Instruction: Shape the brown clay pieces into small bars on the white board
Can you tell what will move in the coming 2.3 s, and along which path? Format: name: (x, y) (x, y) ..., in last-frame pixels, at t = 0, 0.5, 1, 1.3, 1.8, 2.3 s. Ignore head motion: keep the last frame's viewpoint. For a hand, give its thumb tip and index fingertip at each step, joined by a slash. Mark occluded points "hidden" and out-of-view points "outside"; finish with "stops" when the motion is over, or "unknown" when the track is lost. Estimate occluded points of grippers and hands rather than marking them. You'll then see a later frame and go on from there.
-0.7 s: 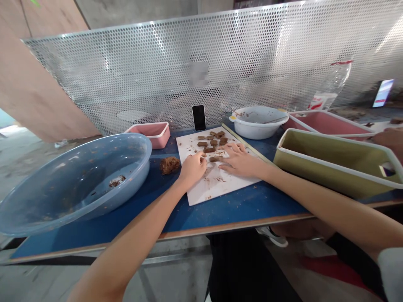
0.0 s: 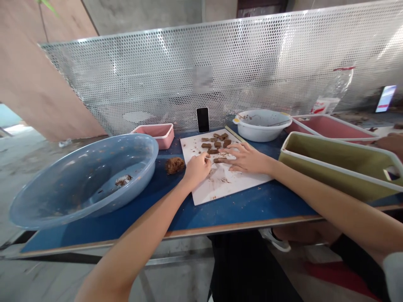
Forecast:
right hand: (229, 170)/(217, 161) (233, 166)/(226, 162) (228, 167)/(221, 162) (225, 167)/(219, 162) (223, 164)/(221, 160) (223, 164)/(222, 157)

